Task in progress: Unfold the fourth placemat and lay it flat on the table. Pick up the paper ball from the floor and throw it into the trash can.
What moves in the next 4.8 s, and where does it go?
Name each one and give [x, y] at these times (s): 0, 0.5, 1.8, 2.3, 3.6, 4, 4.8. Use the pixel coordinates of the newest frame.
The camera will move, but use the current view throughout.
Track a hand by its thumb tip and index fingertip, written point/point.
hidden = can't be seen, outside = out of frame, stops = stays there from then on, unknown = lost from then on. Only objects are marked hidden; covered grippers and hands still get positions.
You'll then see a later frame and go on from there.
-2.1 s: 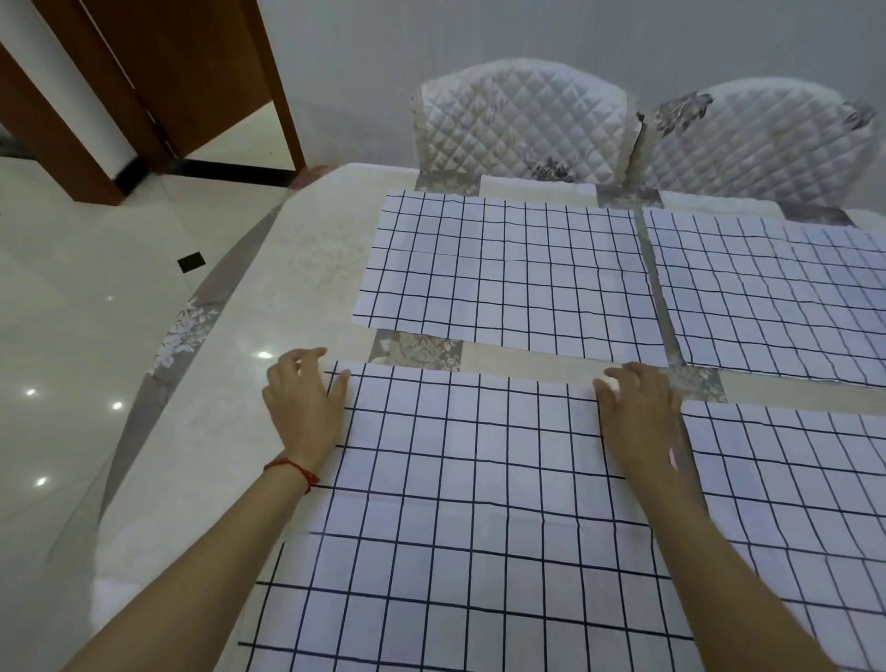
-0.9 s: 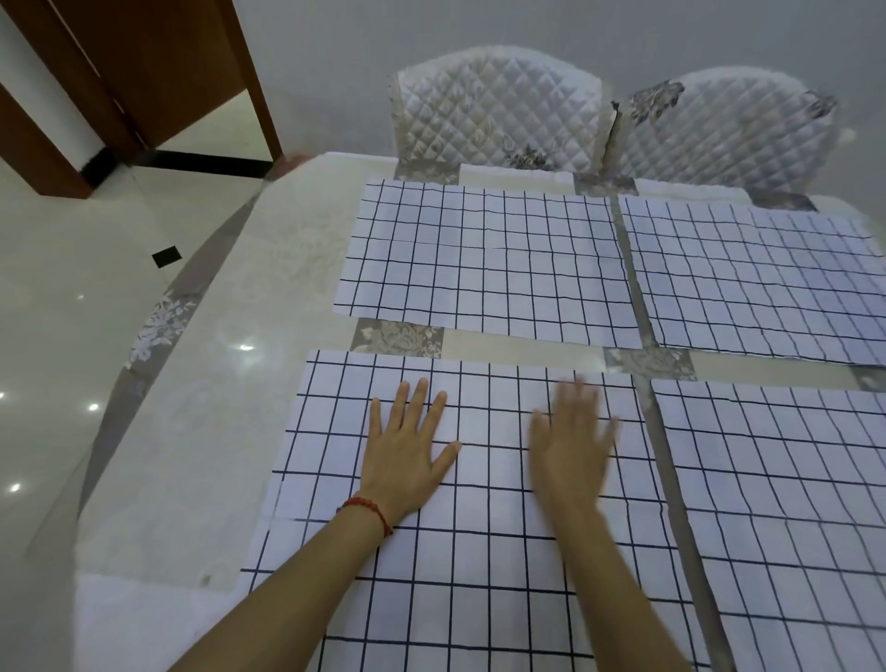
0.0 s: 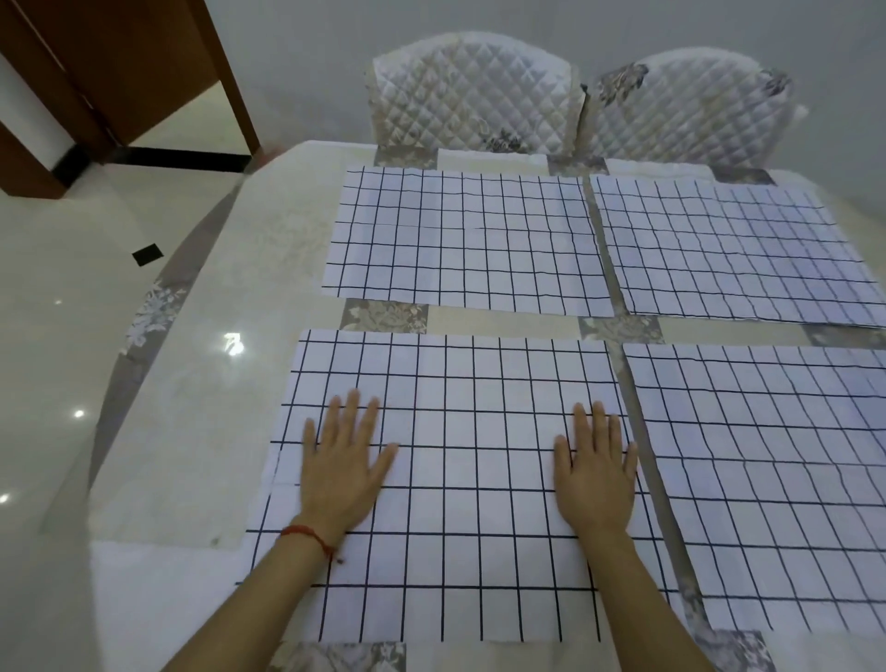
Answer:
left hand: [391, 440]/[368, 396] [350, 445]/[336, 402] outside outside outside outside outside
right hand: [562, 438]/[582, 403] [557, 437]/[575, 413] outside outside outside outside outside

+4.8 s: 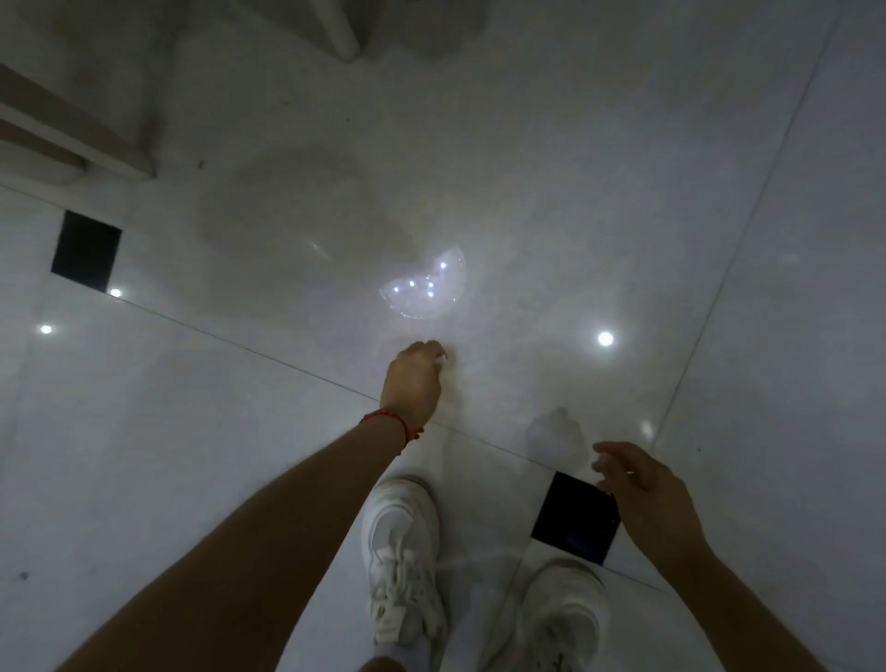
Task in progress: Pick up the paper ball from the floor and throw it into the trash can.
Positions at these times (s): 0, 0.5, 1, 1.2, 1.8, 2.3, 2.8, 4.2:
crumpled white paper ball: [440, 360] [472, 547] hidden hidden hidden hidden hidden hidden
left hand: [428, 354]/[436, 355] [463, 506]/[484, 511] unknown
right hand: [600, 453]/[587, 448] outside unknown

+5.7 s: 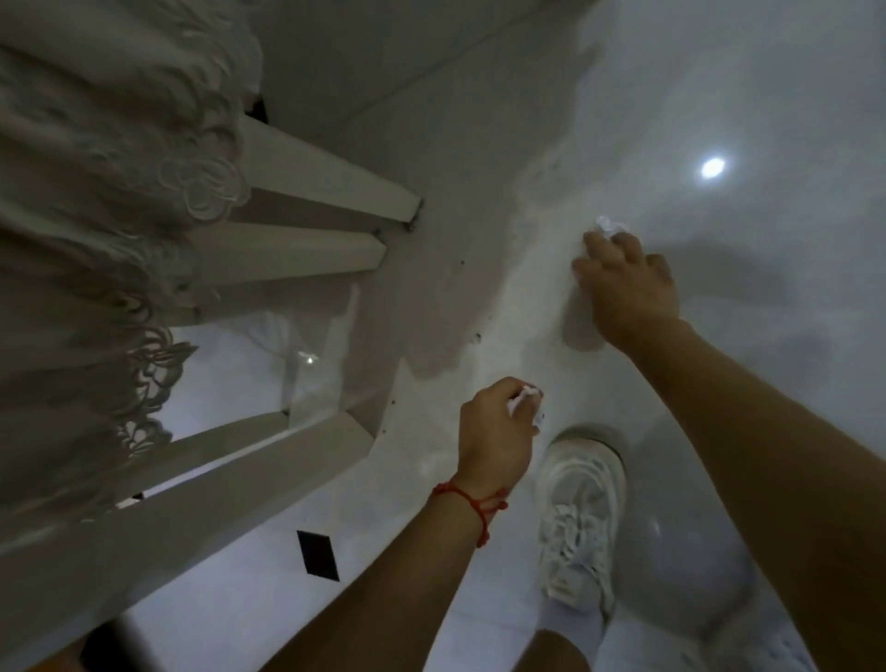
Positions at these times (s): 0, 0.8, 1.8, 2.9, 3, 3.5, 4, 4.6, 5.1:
crumpled white paper ball: [527, 403] [581, 445] hidden hidden hidden hidden hidden hidden hidden
small crumpled white paper ball: [608, 227] outside hidden hidden hidden hidden hidden hidden hidden
left hand: [529, 387]/[539, 397] [717, 559]/[769, 609] unknown
right hand: [597, 288]/[583, 255] outside unknown

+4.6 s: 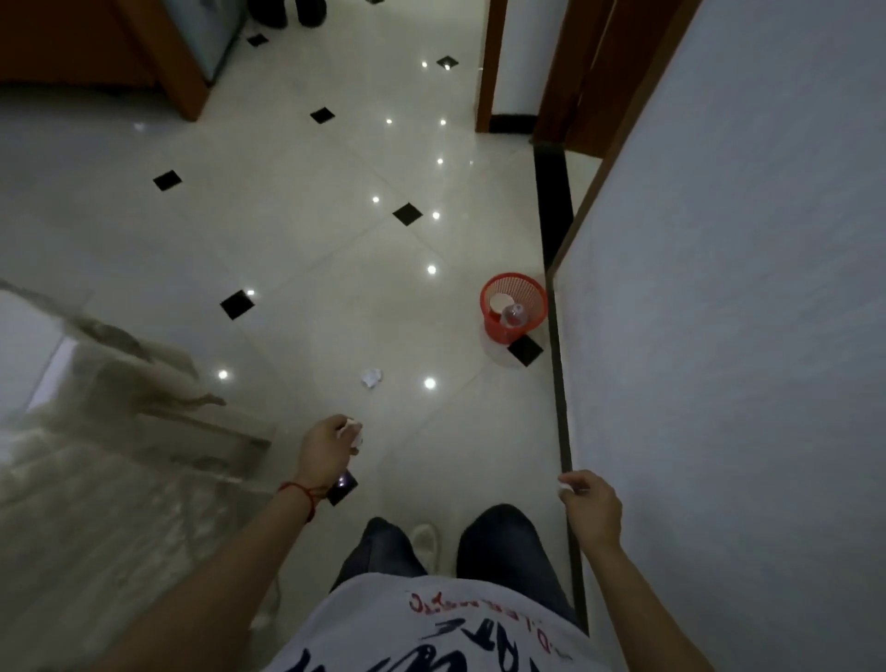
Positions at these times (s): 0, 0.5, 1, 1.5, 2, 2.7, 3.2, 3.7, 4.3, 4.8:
crumpled white paper ball: [353, 431] [424, 332] [457, 296] [490, 293] [502, 295] [502, 295] [502, 295] hidden hidden hidden
small crumpled white paper ball: [565, 489] [595, 311] [574, 261] [554, 277] [545, 287] hidden hidden hidden hidden hidden
left hand: [355, 427]/[360, 441] [442, 291]/[451, 297] [480, 238]/[483, 245] [513, 246]/[509, 252] [500, 265]/[490, 269] [463, 270]/[458, 279] [442, 237]/[440, 246] [390, 315]/[394, 324] [327, 431]/[335, 437] [352, 444]/[357, 448]
right hand: [566, 491]/[559, 480] [595, 311]/[589, 306] [573, 262]/[569, 259] [554, 276]/[551, 273] [544, 285]/[543, 284] [533, 262]/[540, 263] [527, 232]/[526, 234] [497, 250]/[495, 255] [387, 318]/[388, 316] [373, 366]/[370, 359]

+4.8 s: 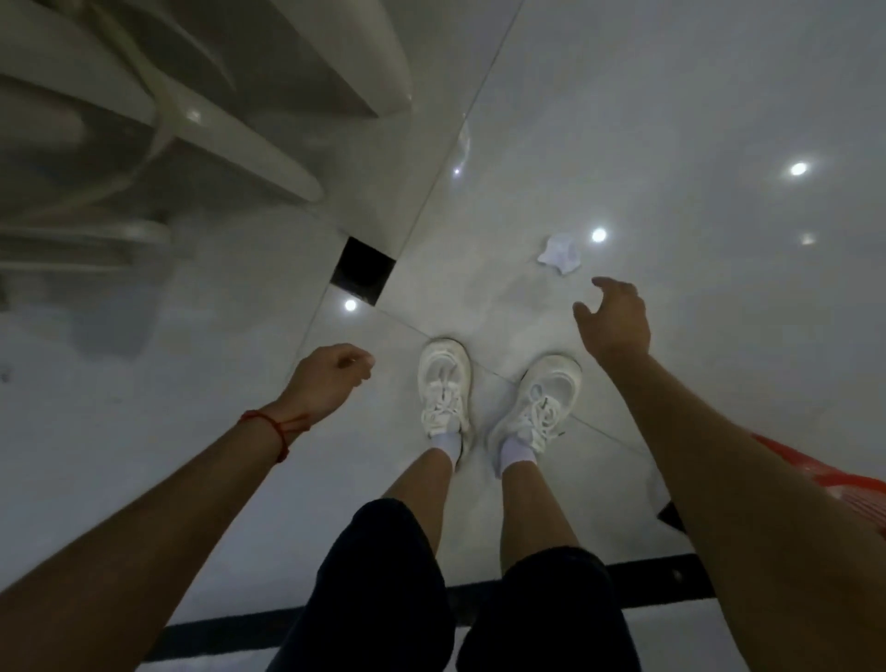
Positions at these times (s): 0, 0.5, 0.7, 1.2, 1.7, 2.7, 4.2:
larger crumpled white paper ball: [559, 254] [546, 242] [530, 260] [559, 309] outside outside outside
left hand: [371, 357]/[374, 362] [408, 328]/[411, 333] [407, 338]/[410, 343] [386, 408]/[396, 411] outside outside outside
right hand: [577, 303]/[596, 281] [546, 253]/[547, 240] [532, 257]/[532, 254] [560, 301]/[549, 297] outside/[836, 350] outside outside

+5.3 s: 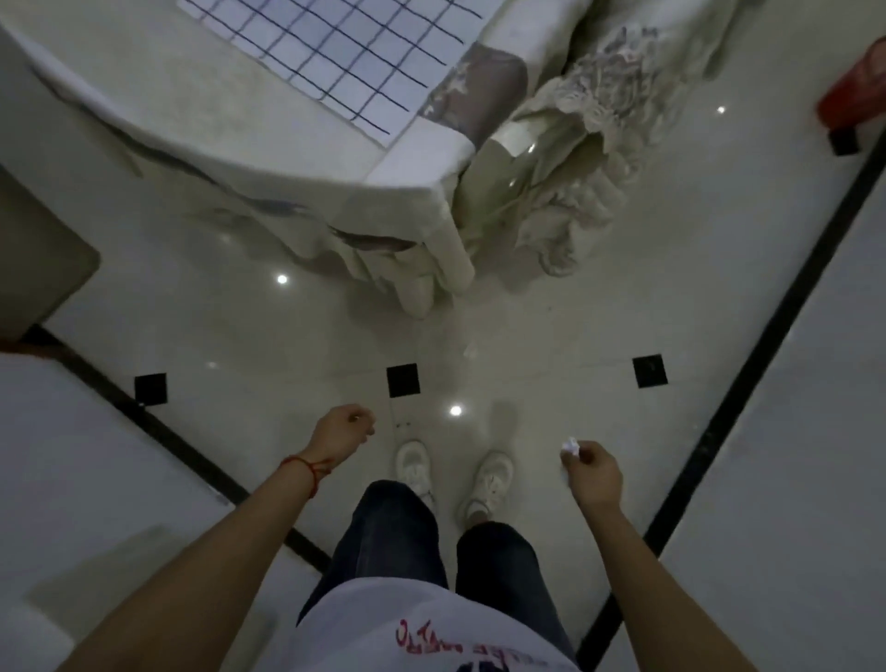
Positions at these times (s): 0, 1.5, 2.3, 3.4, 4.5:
larger crumpled white paper ball: [570, 448] [523, 417] [617, 446] outside outside
crumpled white paper ball: [471, 352] [468, 357] [532, 406] [819, 176] outside
left hand: [371, 412]/[377, 418] [469, 359]/[468, 356] [538, 406]/[539, 404] [827, 181]/[843, 182] outside
right hand: [566, 444]/[566, 467] [521, 412]/[520, 414] [612, 440]/[612, 440] outside outside

